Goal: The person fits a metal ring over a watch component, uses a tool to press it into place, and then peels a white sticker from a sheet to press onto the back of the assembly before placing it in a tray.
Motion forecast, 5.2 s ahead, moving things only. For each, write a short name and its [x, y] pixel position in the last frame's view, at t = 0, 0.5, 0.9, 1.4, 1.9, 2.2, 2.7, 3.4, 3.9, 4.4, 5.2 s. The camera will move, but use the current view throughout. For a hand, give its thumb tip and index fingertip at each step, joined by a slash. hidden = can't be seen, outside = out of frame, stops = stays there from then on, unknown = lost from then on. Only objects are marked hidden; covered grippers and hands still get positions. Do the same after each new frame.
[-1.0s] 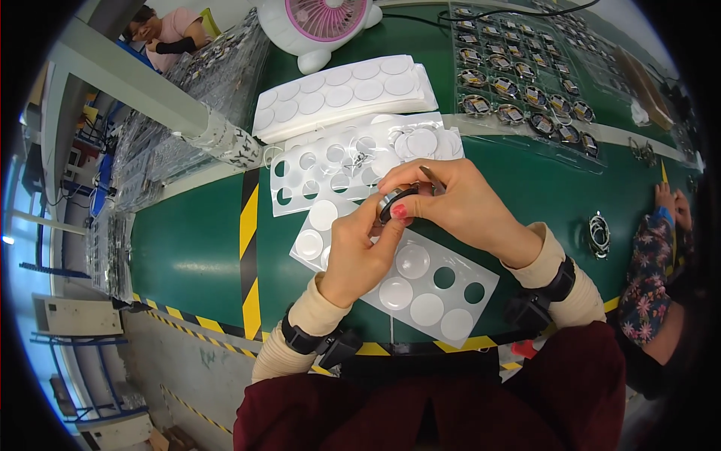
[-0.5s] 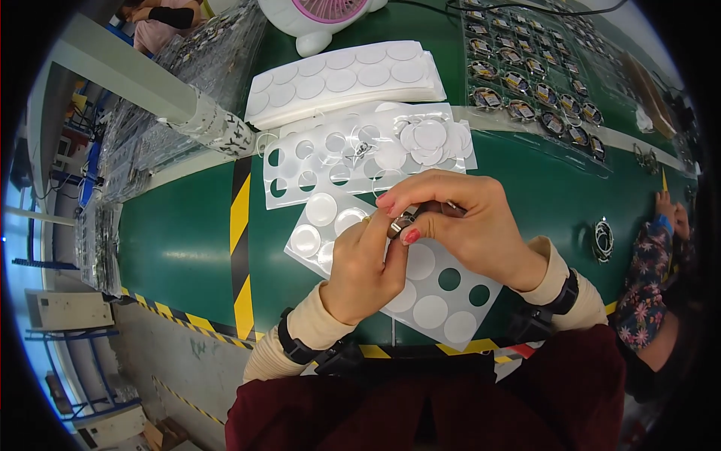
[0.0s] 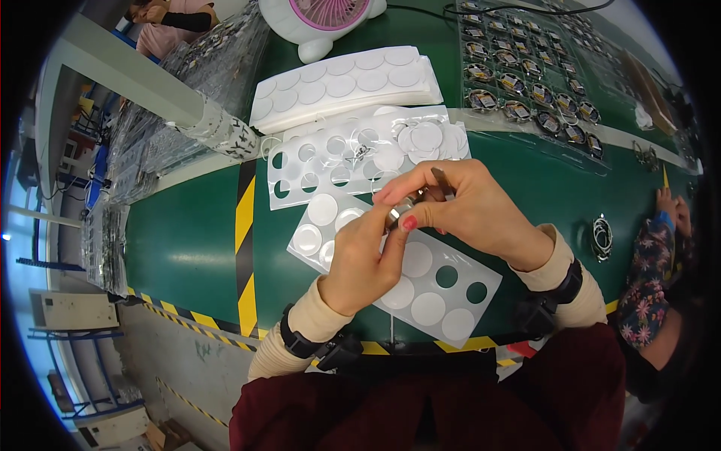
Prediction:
round metal watch case with black back: [402, 211] [401, 203] [399, 199] [388, 193] [399, 195] [373, 182] [402, 204] [415, 191] [415, 176] [398, 176] [395, 183]
metal tweezers: [444, 186] [433, 194] [438, 183] [436, 175] [439, 171] [419, 166] hidden hidden hidden [459, 140] [433, 163]
left hand: [403, 227]/[399, 209] [406, 216]/[403, 191] [398, 206]/[401, 176] [396, 207]/[390, 175] [393, 204]/[394, 179] [374, 189]/[383, 174] [403, 208]/[405, 191] [406, 208]/[406, 184] [406, 196]/[403, 172] [379, 178]/[387, 145] [397, 194]/[392, 154]
right hand: [407, 220]/[391, 203] [405, 207]/[385, 190] [404, 196]/[384, 176] [404, 191]/[387, 173] [410, 180]/[398, 158] [431, 177]/[425, 164] [427, 205]/[434, 202] [435, 197]/[444, 199] [437, 190]/[445, 194] [432, 160]/[423, 134] [409, 181]/[405, 179]

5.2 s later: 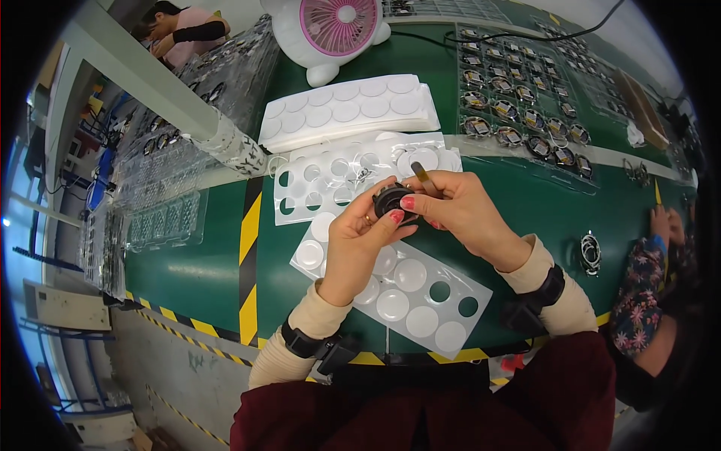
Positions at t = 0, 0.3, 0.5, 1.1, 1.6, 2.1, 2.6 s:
round metal watch case with black back: [394, 204] [400, 212] [395, 200] [405, 207] [403, 218] [407, 226] [386, 215]
metal tweezers: [429, 186] [425, 183] [438, 192] [430, 192] [427, 199] [433, 213] [429, 191]
left hand: [396, 214]/[392, 177] [397, 217]/[394, 184] [398, 218]/[397, 188] [397, 219]/[392, 184] [403, 237]/[395, 196] [402, 240]/[393, 203] [387, 216]/[383, 196]
right hand: [408, 203]/[403, 201] [411, 194]/[401, 181] [412, 188]/[402, 173] [406, 209]/[398, 196] [402, 226]/[398, 209] [396, 239]/[397, 224] [408, 195]/[398, 180]

